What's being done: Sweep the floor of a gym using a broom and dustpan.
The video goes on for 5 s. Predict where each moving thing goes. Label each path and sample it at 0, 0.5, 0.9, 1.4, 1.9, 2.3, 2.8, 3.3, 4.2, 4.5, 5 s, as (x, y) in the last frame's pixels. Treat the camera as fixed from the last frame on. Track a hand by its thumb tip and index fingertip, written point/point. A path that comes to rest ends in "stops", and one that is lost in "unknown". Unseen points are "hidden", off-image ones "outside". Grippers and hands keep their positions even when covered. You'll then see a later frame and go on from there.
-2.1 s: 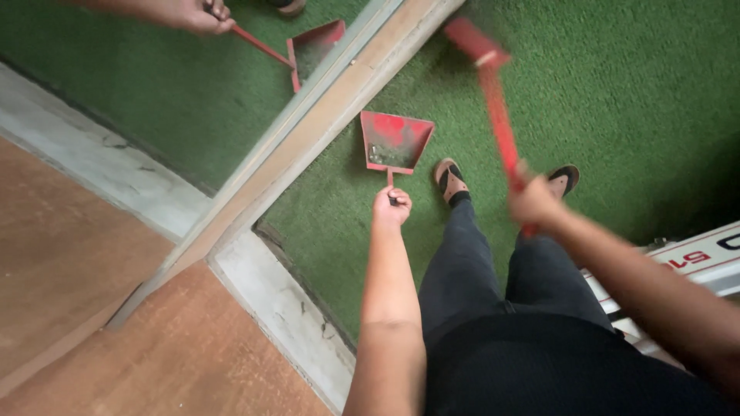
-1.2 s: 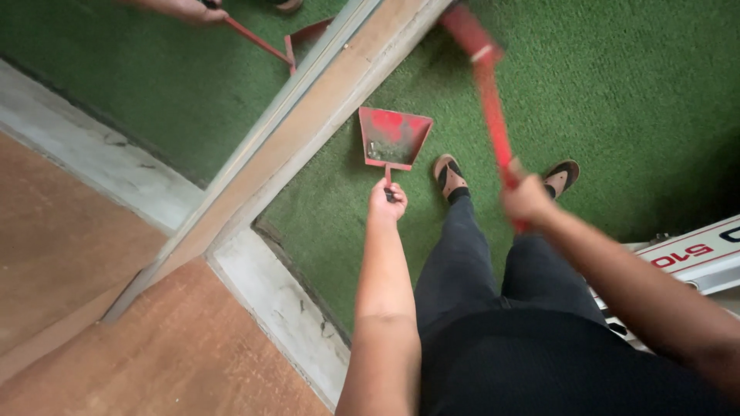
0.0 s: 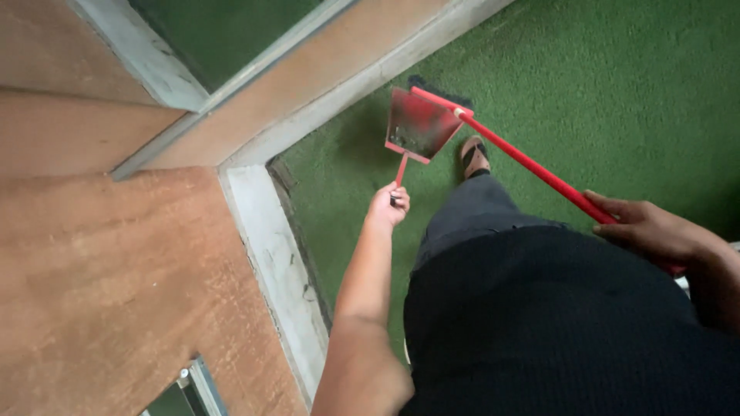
red broom with black bristles: (517, 155) (463, 223) (429, 228) (409, 170) (404, 136) (340, 189) (369, 162) (381, 167) (324, 208) (330, 207) (331, 226)
red long-handled dustpan: (420, 127) (394, 169) (351, 181) (318, 159) (324, 152) (322, 151) (323, 148) (323, 150) (311, 157) (298, 167) (279, 200)
left hand: (395, 179)/(395, 189) (368, 225)/(368, 234) (333, 234)/(333, 243) (293, 210)/(289, 219) (300, 192)/(294, 198) (312, 186)/(309, 191) (310, 187)/(308, 192) (313, 188)/(312, 193) (287, 206)/(285, 214) (272, 226)/(269, 235) (262, 249)/(259, 257)
right hand: (590, 229)/(590, 192) (523, 306)/(526, 265) (485, 318)/(487, 275) (431, 229)/(445, 213) (393, 175)/(402, 173) (350, 252)/(364, 227) (361, 217)/(370, 207) (384, 224)/(401, 209) (333, 274)/(347, 244) (333, 274)/(357, 248) (346, 282)/(366, 262)

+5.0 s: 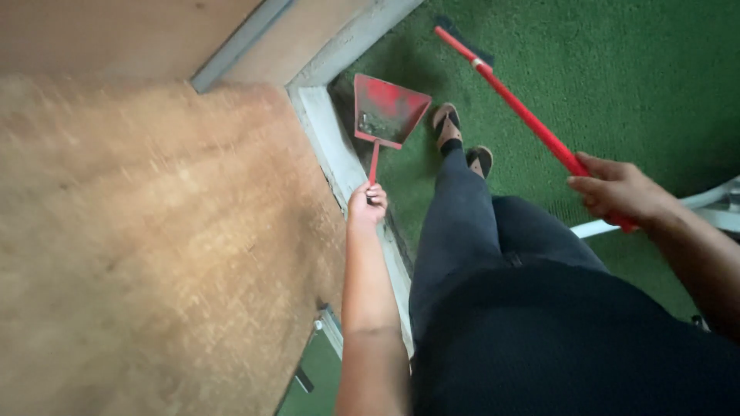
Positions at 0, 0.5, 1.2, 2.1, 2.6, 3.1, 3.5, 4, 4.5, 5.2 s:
red broom with black bristles: (526, 116) (559, 42) (399, 151) (389, 176) (468, 204) (512, 214) (536, 182) (663, 81) outside outside
red long-handled dustpan: (387, 112) (372, 115) (357, 102) (360, 106) (409, 124) (445, 109) (482, 78) (535, 16) outside outside
left hand: (369, 179)/(370, 188) (358, 164)/(356, 170) (356, 144)/(353, 148) (355, 167)/(351, 170) (363, 175)/(356, 176) (393, 155)/(385, 155) (420, 126)/(413, 126) (475, 83)/(470, 83) (511, 54)/(506, 51) (519, 33)/(515, 35)
right hand: (574, 185)/(580, 159) (591, 82)/(598, 79) (435, 205)/(433, 171) (423, 231)/(418, 194) (533, 291)/(532, 257) (522, 323)/(533, 283) (542, 299)/(557, 260) (664, 179)/(685, 148) outside (708, 2)/outside

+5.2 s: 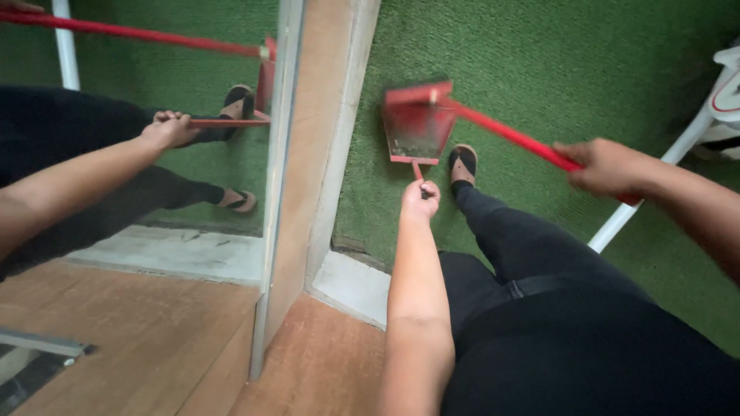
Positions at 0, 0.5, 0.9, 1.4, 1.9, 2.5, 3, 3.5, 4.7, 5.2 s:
red broom with black bristles: (506, 133) (469, 165) (567, 92) (486, 171) (493, 205) (525, 247) (620, 233) (492, 267) (485, 323) (512, 385)
red long-handled dustpan: (416, 132) (423, 135) (431, 131) (427, 141) (432, 152) (461, 150) (483, 168) (483, 166) (496, 234) (548, 311)
left hand: (423, 177)/(422, 183) (419, 179)/(421, 186) (424, 183)/(424, 189) (418, 184)/(418, 190) (415, 202)/(414, 207) (407, 199)/(404, 202) (427, 197)/(425, 199) (452, 200)/(452, 200) (426, 237)/(421, 238) (479, 301)/(478, 301)
right hand: (510, 168)/(509, 135) (512, 226)/(503, 192) (462, 226)/(462, 195) (517, 232)/(515, 194) (513, 260)/(511, 221) (532, 320)/(541, 286) (591, 270)/(611, 252) (485, 338)/(501, 309) (456, 376)/(475, 348) outside/(492, 414)

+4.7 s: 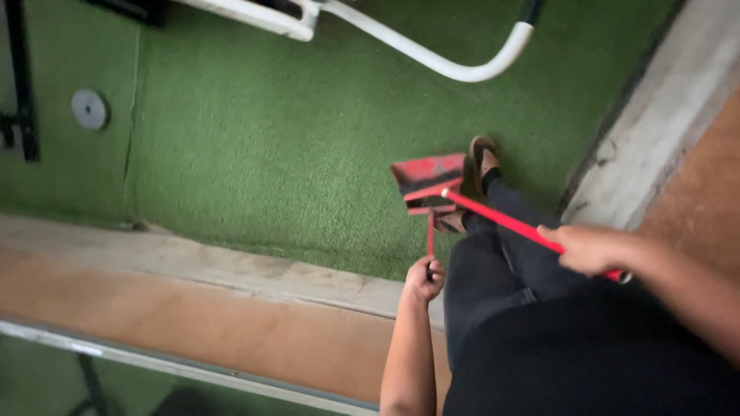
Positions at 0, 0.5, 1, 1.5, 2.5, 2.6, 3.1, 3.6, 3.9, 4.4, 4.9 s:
red broom with black bristles: (497, 217) (610, 161) (718, 94) outside outside outside outside outside outside outside outside
red long-handled dustpan: (429, 183) (515, 112) (597, 45) outside outside outside outside outside outside outside outside
left hand: (434, 254)/(431, 261) (504, 195)/(502, 198) (574, 132)/(572, 133) (649, 50)/(646, 52) outside outside outside outside outside outside outside
right hand: (566, 257)/(536, 224) (704, 226)/(670, 184) outside outside outside outside outside outside outside outside outside

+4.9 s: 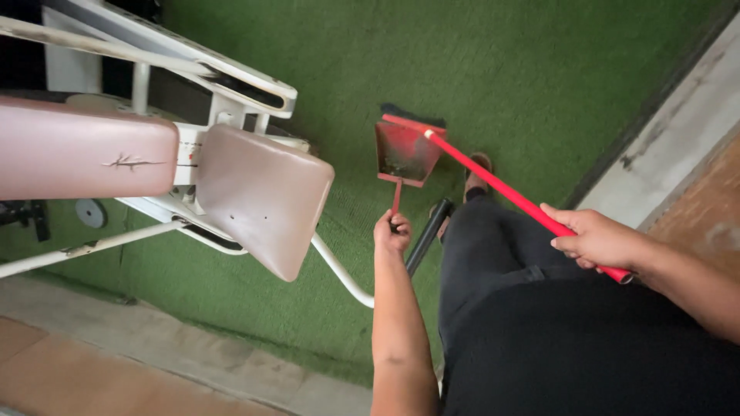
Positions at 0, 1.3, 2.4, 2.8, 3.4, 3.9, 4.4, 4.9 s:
red broom with black bristles: (486, 176) outside outside outside outside outside outside outside
red long-handled dustpan: (406, 153) outside outside outside outside outside outside outside
left hand: (390, 210)/(392, 217) (300, 72)/(298, 82) (312, 5)/(311, 5) (310, 16)/(311, 14) (308, 13)/(307, 15) (271, 1)/(267, 6) outside outside
right hand: (551, 245)/(540, 204) outside outside outside outside outside outside (375, 106)/(408, 67)

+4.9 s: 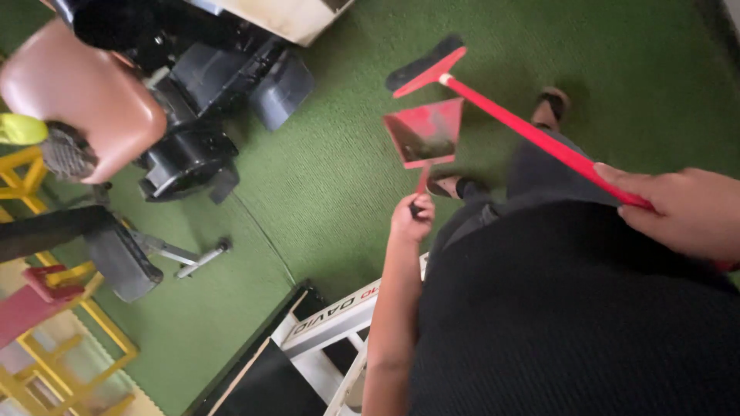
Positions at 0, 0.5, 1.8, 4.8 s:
red broom with black bristles: (518, 125) (667, 36) outside hidden
red long-handled dustpan: (425, 134) (506, 60) outside outside
left hand: (416, 193)/(418, 197) (521, 123)/(529, 123) outside outside
right hand: (626, 215)/(598, 167) outside outside unknown

